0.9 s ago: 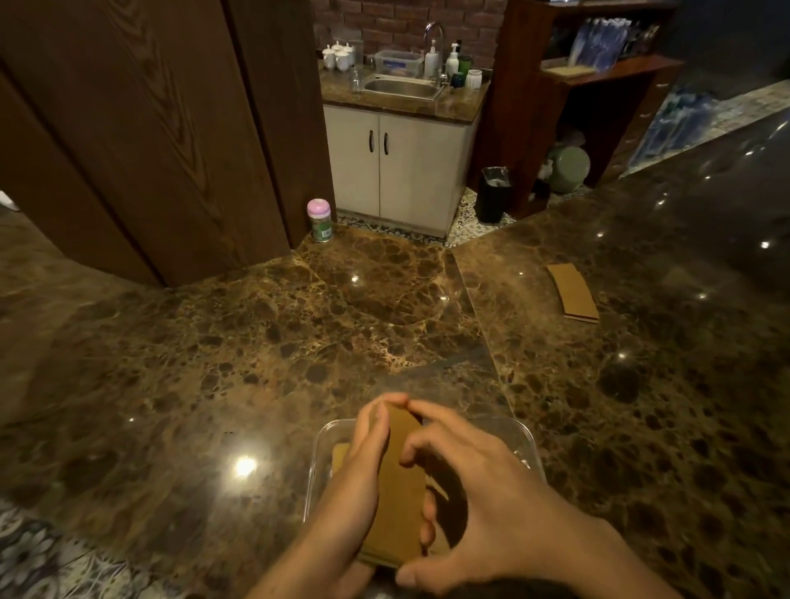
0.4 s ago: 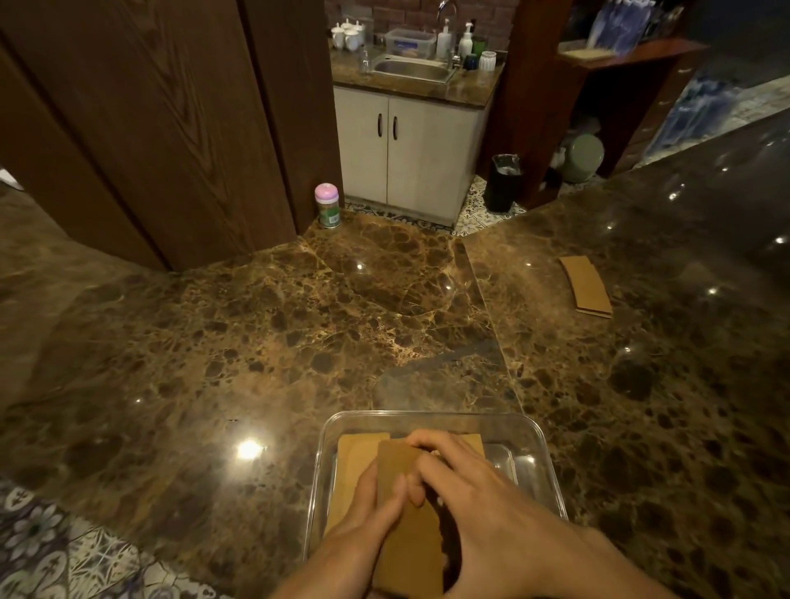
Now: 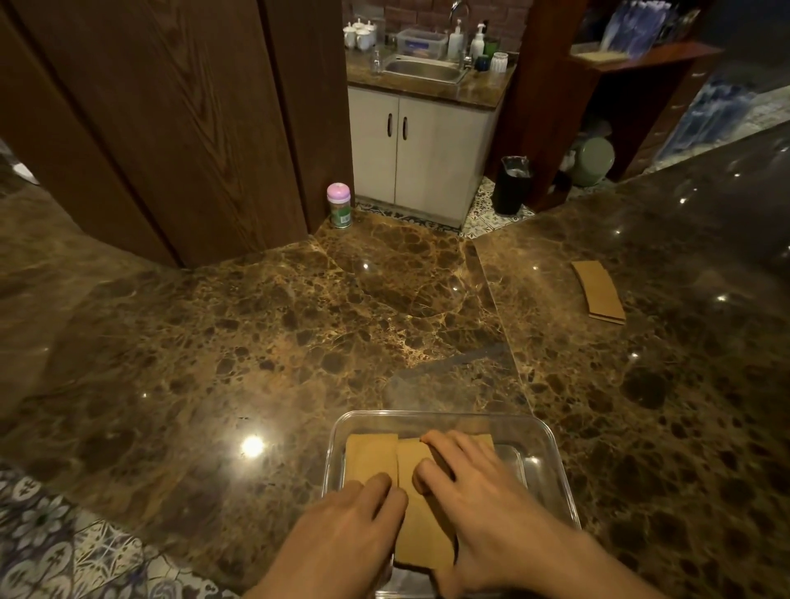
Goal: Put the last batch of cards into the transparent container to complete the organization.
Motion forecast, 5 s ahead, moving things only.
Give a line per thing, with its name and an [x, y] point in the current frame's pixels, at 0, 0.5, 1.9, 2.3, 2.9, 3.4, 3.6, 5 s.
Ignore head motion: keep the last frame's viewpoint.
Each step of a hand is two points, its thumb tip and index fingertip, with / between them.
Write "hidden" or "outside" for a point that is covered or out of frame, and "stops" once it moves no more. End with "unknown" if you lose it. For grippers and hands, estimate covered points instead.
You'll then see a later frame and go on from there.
stack of brown cardboard cards: [423, 504] [425, 499] [427, 485] stops
stack of brown cardboard cards: [600, 290] [600, 290] [600, 290] [600, 290] [602, 274] [594, 276] [554, 261] [521, 371]
left hand: [378, 562]/[384, 530] outside/[404, 527] outside/[425, 525] [430, 596]/[436, 520] [471, 337]/[466, 302] [476, 347]/[471, 311] [514, 308]/[497, 304] [502, 305]/[529, 279]
right hand: [424, 574]/[414, 473] [420, 579]/[415, 481] [474, 546]/[470, 465] [446, 528]/[463, 450] [573, 285]/[610, 279] [588, 292]/[613, 275] [551, 271]/[561, 268] [520, 451]/[511, 336]

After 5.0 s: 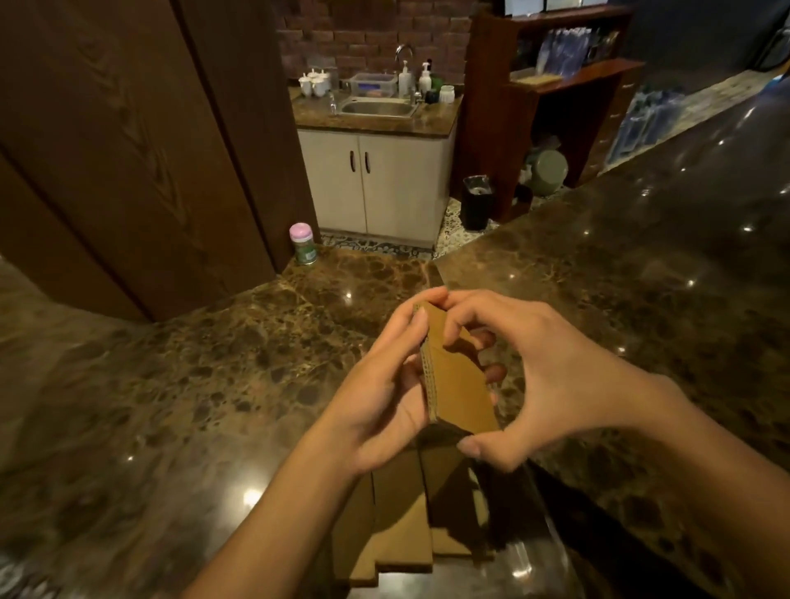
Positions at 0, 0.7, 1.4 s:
stack of brown cardboard cards: [456, 374] [444, 497] [441, 482]
left hand: [432, 318]/[457, 292] [374, 565]/[393, 505] [368, 543]/[391, 489]
right hand: [463, 448]/[443, 344] [463, 555]/[421, 457] [445, 544]/[427, 464]

